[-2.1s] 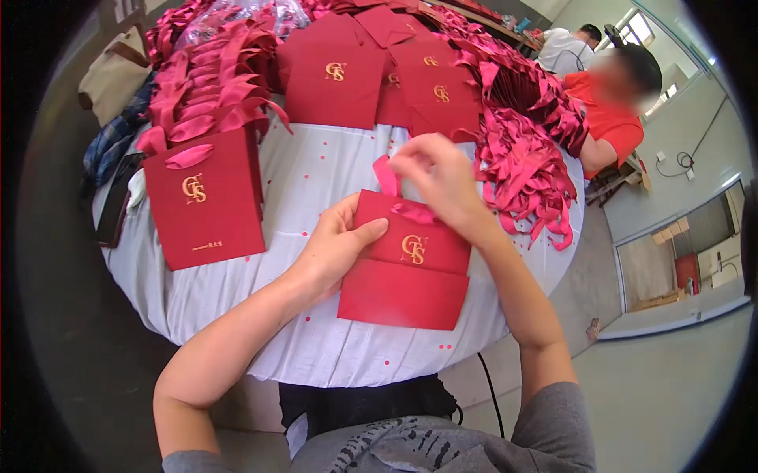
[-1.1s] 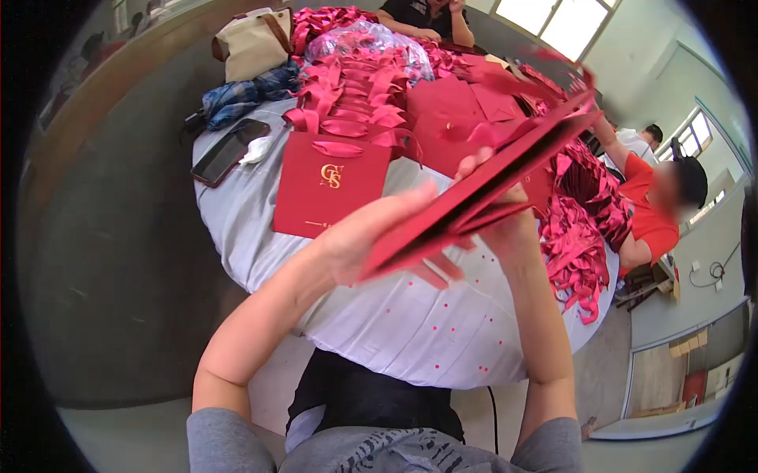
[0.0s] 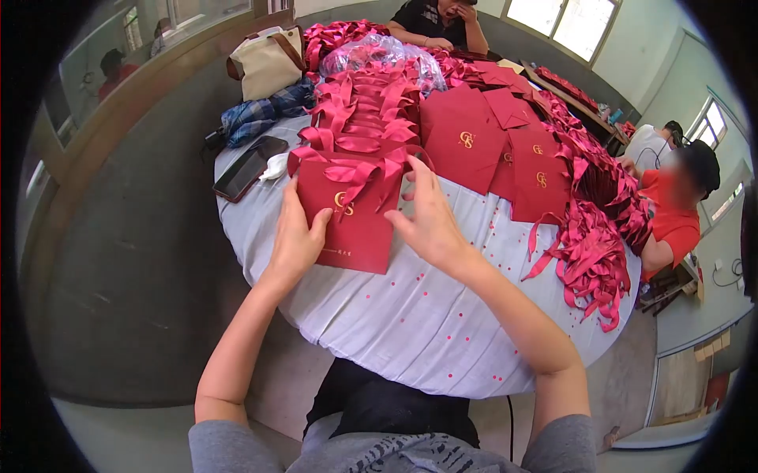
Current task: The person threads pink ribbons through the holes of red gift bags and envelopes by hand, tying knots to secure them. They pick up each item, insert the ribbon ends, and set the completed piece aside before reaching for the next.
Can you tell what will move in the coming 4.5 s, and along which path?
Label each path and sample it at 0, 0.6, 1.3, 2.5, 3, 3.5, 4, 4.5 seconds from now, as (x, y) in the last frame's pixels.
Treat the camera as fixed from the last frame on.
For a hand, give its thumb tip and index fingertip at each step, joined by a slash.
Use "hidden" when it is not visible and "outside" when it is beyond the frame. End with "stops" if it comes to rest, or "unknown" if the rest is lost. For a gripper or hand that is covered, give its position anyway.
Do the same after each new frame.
red gift bag with pink ribbon handles: (346, 215) (361, 166) (374, 173) (362, 174) stops
red gift bag with gold logo: (462, 140) (462, 140) (462, 140) (462, 140) (457, 150) (495, 176) (496, 180) (490, 179)
pink ribbon: (535, 246) (535, 246) (535, 246) (535, 246) (540, 254) (536, 258) (519, 176) (523, 181)
left hand: (326, 208)/(298, 175) (339, 165)/(317, 137) (368, 153)/(379, 106) (460, 175)/(467, 163) (458, 136)/(470, 115) (491, 150)/(504, 139) (491, 157)/(503, 146) (481, 154)/(495, 148)
right hand: (387, 213)/(405, 159) (388, 171)/(403, 144) (398, 176)/(403, 160) (551, 261)/(540, 248) (542, 269)/(546, 257) (542, 264)/(544, 259) (527, 174)/(529, 161) (515, 194)/(522, 174)

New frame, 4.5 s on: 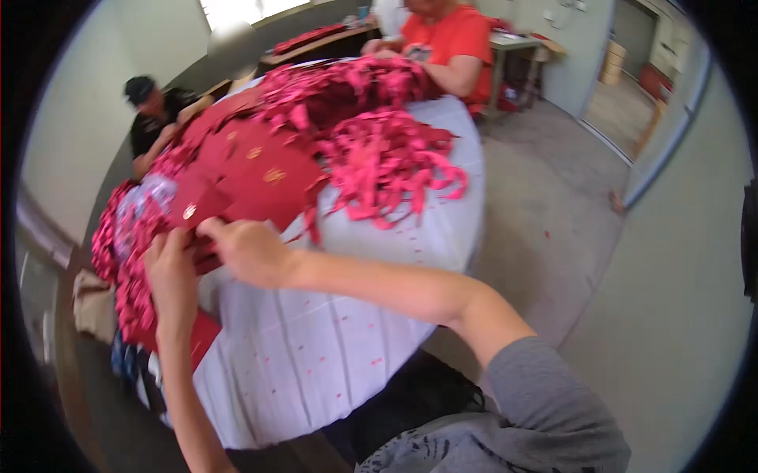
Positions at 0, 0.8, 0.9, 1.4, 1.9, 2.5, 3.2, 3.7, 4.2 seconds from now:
red gift bag with gold logo: (208, 252) (228, 267) (228, 262) (244, 279) (237, 277) (236, 271) (229, 269) (227, 269) (229, 288)
pink ribbon: (213, 232) (212, 240) (214, 226) (203, 265) (223, 275) (225, 275) (224, 282) (226, 281) (215, 273)
left hand: (182, 251)/(182, 237) (186, 272)/(188, 262) (192, 272)/(191, 262) (199, 284)/(206, 271) (194, 284)/(199, 268) (197, 285)/(201, 267) (203, 283)/(202, 274) (206, 286)/(201, 274) (209, 289)/(200, 274)
right hand: (221, 245)/(207, 230) (210, 229)/(207, 217) (204, 207)/(195, 202) (209, 265)/(211, 264) (211, 278)/(221, 273) (218, 277)/(227, 274) (215, 281)/(222, 277) (219, 280)/(224, 278) (214, 272)/(209, 255)

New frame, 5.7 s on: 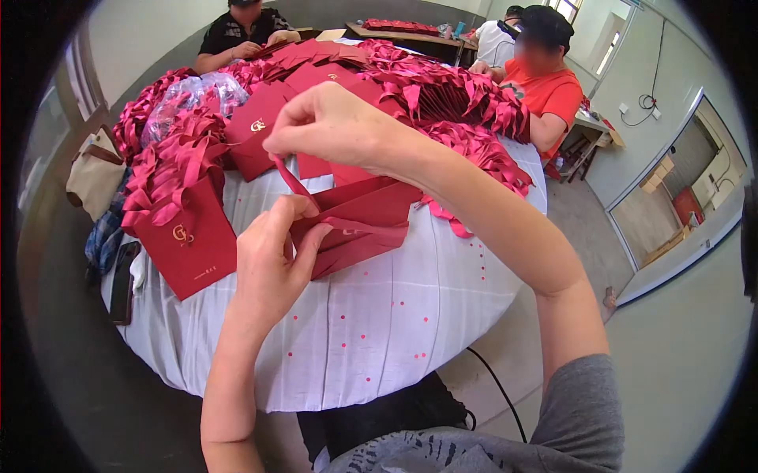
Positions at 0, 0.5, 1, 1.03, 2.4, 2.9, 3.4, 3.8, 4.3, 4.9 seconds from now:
red gift bag with gold logo: (352, 228) (348, 227) (306, 206) (308, 206) (331, 221) (331, 221) (340, 223) (346, 217) (357, 210) (357, 212)
pink ribbon: (320, 215) (319, 220) (301, 217) (304, 212) (380, 215) (345, 220) (348, 224) (358, 224) (372, 224) (365, 220)
left hand: (322, 228)/(311, 213) (315, 223)/(304, 212) (267, 198)/(253, 196) (267, 198)/(256, 193) (336, 180)/(332, 165) (328, 177)/(336, 167) (336, 179)/(345, 168) (347, 182)/(348, 163) (346, 190)/(354, 168) (344, 185)/(354, 164)
right hand: (269, 149)/(278, 157) (231, 112)/(241, 117) (318, 223)/(321, 226) (323, 219)/(325, 223) (405, 140)/(386, 151) (364, 179)/(361, 195) (365, 183)/(368, 200) (368, 183)/(375, 202) (372, 181)/(379, 203) (375, 183)/(374, 192)

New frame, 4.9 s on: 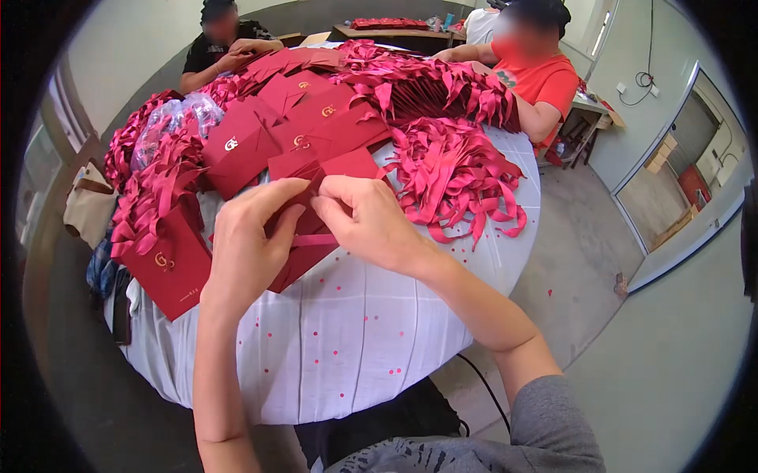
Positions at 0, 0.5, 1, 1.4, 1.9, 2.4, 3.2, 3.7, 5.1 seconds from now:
red gift bag with gold logo: (306, 233) (293, 236) (292, 236) (295, 239) (305, 239) (305, 240) (319, 244) (330, 244) (326, 245)
pink ribbon: (316, 240) (306, 244) (304, 246) (305, 249) (316, 268) (352, 251) (355, 256) (335, 231) (327, 192)
left hand: (290, 206)/(297, 183) (279, 206)/(284, 185) (281, 213)/(284, 196) (281, 214)/(287, 195) (293, 217)/(302, 191) (303, 220)/(297, 180) (312, 231)/(307, 214) (316, 237)/(312, 221) (324, 233)/(302, 235)
right hand: (321, 201)/(326, 209) (311, 207)/(322, 218) (307, 211)/(319, 220) (308, 215)/(321, 224) (313, 203)/(321, 216) (318, 179)/(322, 174) (320, 205)/(327, 206) (303, 146)/(300, 152) (317, 152)/(303, 193)

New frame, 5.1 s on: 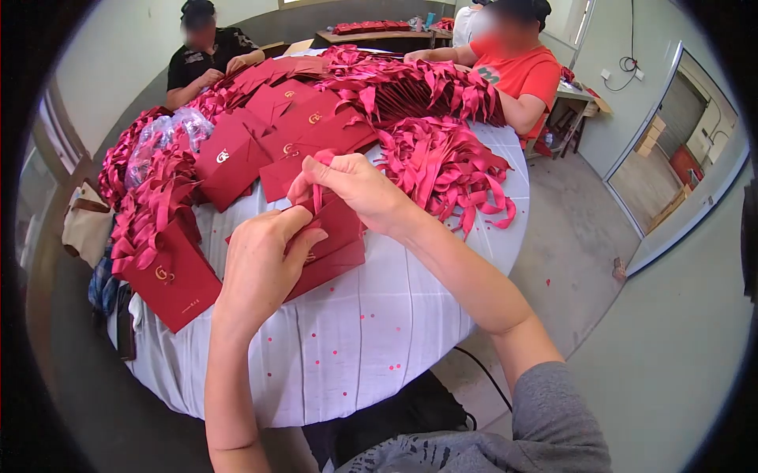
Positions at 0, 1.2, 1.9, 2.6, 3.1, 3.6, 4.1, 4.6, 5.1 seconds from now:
red gift bag with gold logo: (320, 246) (283, 223) (283, 290) (276, 301) (264, 244) (259, 243) (259, 259) stops
pink ribbon: (317, 195) (286, 182) (299, 222) (230, 271) (256, 185) (249, 184) hidden hidden hidden
pink ribbon: hidden hidden (362, 198) (362, 198) (363, 230) (294, 232) (252, 241) (254, 250) (251, 256)
left hand: (317, 235)/(296, 238) (214, 210)/(217, 201) (249, 263)/(235, 249) (227, 315)/(228, 310) (213, 251)/(212, 245) (213, 249)/(216, 233) (213, 255)/(221, 241) (217, 258)/(226, 250) (226, 261)/(227, 252)
right hand: (306, 158)/(295, 198) (306, 254)/(271, 226) (282, 309)/(265, 264) (290, 301)/(279, 291) (365, 212)/(349, 212) (289, 220)/(281, 216) (236, 245)/(245, 242) (243, 250)/(250, 248) (242, 256)/(254, 256)

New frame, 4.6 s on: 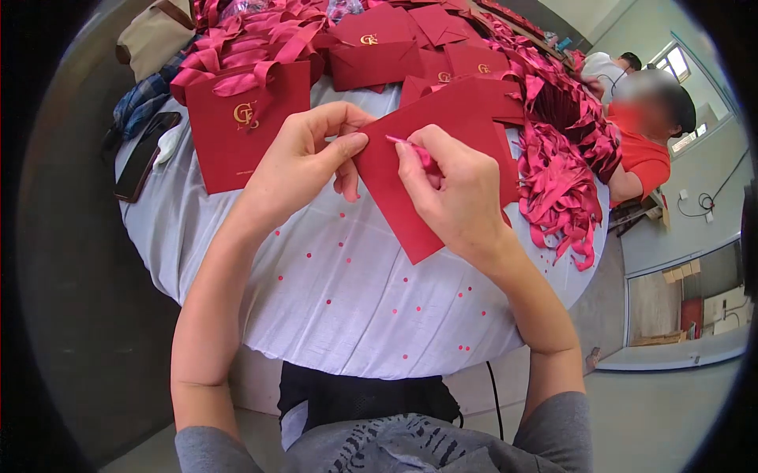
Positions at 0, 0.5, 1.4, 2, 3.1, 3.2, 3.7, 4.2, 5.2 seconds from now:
red gift bag with gold logo: (426, 171) (425, 177) (420, 179) (421, 187) (459, 196) (459, 196) (432, 181) (462, 194) (462, 189)
pink ribbon: hidden hidden (368, 110) (377, 117) (397, 138) (400, 139) (475, 107) (499, 127) (497, 122)
pink ribbon: (423, 157) (423, 162) (443, 167) (481, 222) (438, 199) (433, 200) (429, 170) (471, 164) (516, 205)
left hand: (370, 136)/(380, 134) (380, 147)/(381, 137) (376, 164)/(392, 136) (399, 178)/(408, 139) (409, 197)/(455, 160) (411, 201)/(456, 167) (402, 168)/(410, 140) (417, 158)/(413, 154) (470, 140)/(470, 123)
right hand: (404, 149)/(413, 151) (405, 154)/(423, 164) (414, 162)/(437, 138) (435, 149)/(436, 163) (377, 38)/(371, 52) (373, 30)/(367, 46) (420, 189)/(449, 156) (550, 162)/(542, 152) (561, 155)/(536, 164)

